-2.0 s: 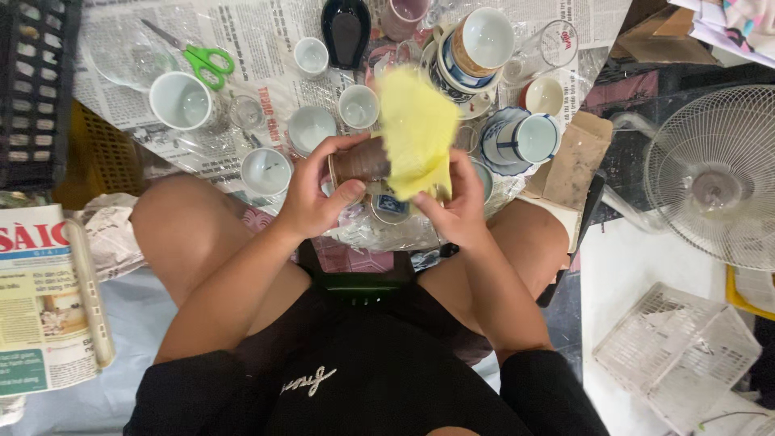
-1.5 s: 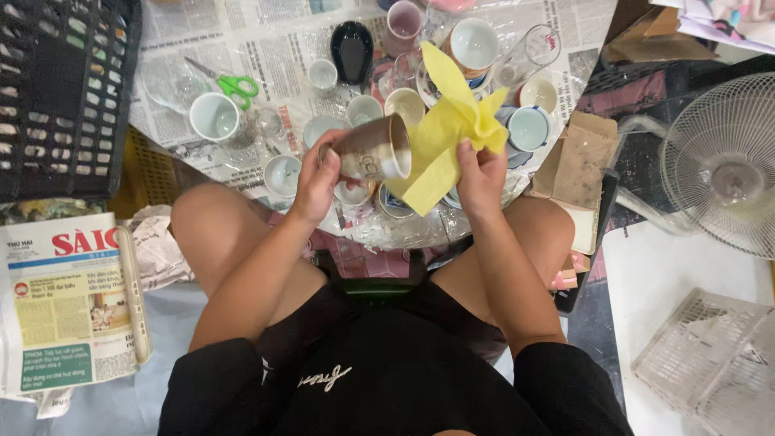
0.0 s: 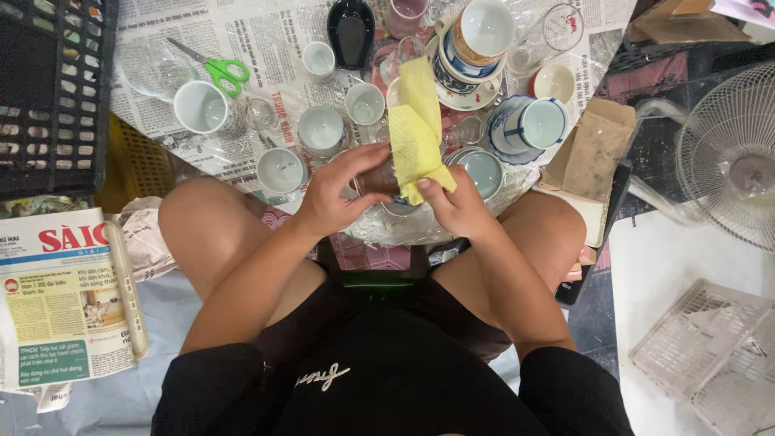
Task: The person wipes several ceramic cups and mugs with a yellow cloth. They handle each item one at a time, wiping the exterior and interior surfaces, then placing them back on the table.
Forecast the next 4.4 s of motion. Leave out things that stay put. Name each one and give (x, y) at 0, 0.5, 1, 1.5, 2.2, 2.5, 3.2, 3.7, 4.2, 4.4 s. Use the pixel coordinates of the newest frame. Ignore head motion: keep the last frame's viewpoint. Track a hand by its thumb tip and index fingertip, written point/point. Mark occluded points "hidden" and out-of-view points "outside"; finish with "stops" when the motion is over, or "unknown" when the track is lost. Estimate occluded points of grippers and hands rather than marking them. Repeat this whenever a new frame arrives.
brown ceramic cup with white rim: (381, 178) (367, 187) (374, 173) (382, 159) (379, 160) (378, 160) (380, 170) (391, 167) (378, 180) (374, 167)
yellow cloth: (415, 133) (397, 169) (383, 158) (404, 149) (386, 169) (450, 106) (425, 131) (394, 121) (394, 203) (396, 180)
left hand: (384, 199)/(385, 156) (350, 175)/(374, 152) (349, 175)/(367, 143) (377, 193)/(370, 139) (393, 231)/(399, 192) (357, 192)/(366, 138) (393, 201)/(393, 154) (398, 200)/(378, 131) (390, 202)/(376, 155) (376, 179)/(359, 133)
right hand: (422, 181)/(416, 188) (384, 222)/(399, 202) (388, 201)/(395, 179) (405, 193)/(396, 182) (395, 213)/(407, 200) (460, 166)/(442, 141) (408, 208)/(433, 154) (379, 197)/(406, 131) (377, 224)/(374, 163) (376, 210)/(385, 147)

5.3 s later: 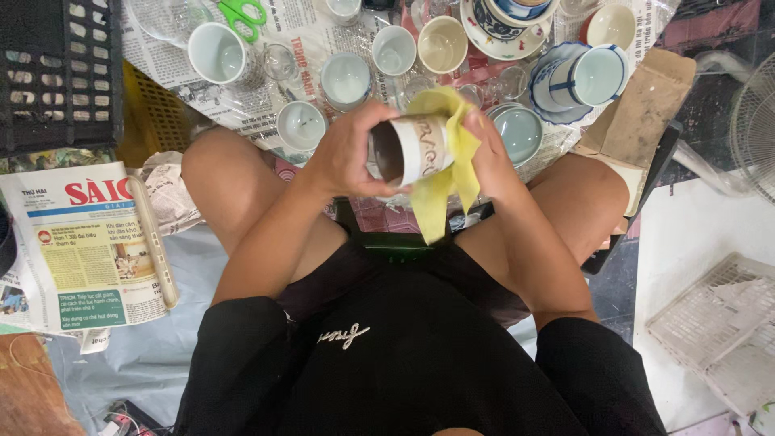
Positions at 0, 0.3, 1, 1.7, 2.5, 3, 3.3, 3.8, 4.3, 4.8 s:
brown ceramic cup with white rim: (414, 147) (398, 153) (402, 126) (407, 138) (410, 150) (400, 120) (386, 114) (373, 101) (360, 87) (346, 84)
yellow cloth: (448, 157) (437, 173) (431, 137) (424, 184) (437, 161) (430, 138) (418, 124) (408, 112) (438, 114) (445, 78)
left hand: (409, 186)/(388, 107) (394, 191)/(391, 107) (416, 147)/(393, 95) (403, 169)/(392, 97) (413, 180)/(414, 112) (401, 136)/(387, 83) (359, 100)/(384, 91) (341, 94)/(396, 91) (318, 81)/(376, 82) (310, 86)/(371, 87)
right hand: (470, 113)/(436, 101) (439, 146)/(414, 121) (403, 177)/(426, 98) (413, 192)/(406, 141) (410, 210)/(397, 132) (390, 168)/(416, 100) (396, 173)/(428, 97) (433, 151)/(484, 104) (512, 156)/(509, 104) (484, 104)/(497, 96)

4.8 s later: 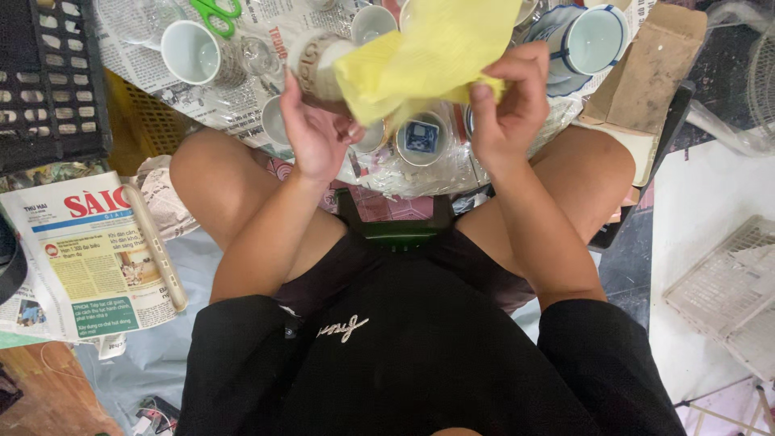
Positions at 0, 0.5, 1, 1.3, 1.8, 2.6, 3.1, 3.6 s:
brown ceramic cup with white rim: (327, 70) (346, 82) (357, 88) (388, 101) (405, 126) (386, 155) (360, 190) (377, 182)
yellow cloth: (430, 55) (394, 89) (409, 108) (412, 117) (453, 105) (411, 154) (380, 203) (383, 145)
left hand: (289, 75)/(354, 71) (312, 91)/(359, 75) (327, 101)/(343, 65) (362, 119)/(370, 75) (402, 166)/(379, 85) (398, 181)/(377, 112) (321, 166)/(372, 169) (344, 185)/(399, 189)
right hand: (473, 79)/(487, 68) (436, 124)/(457, 99) (479, 85)/(447, 98) (406, 139)/(426, 86) (466, 87)/(432, 83) (389, 193)/(399, 84) (390, 190)/(374, 169) (404, 146)/(404, 132)

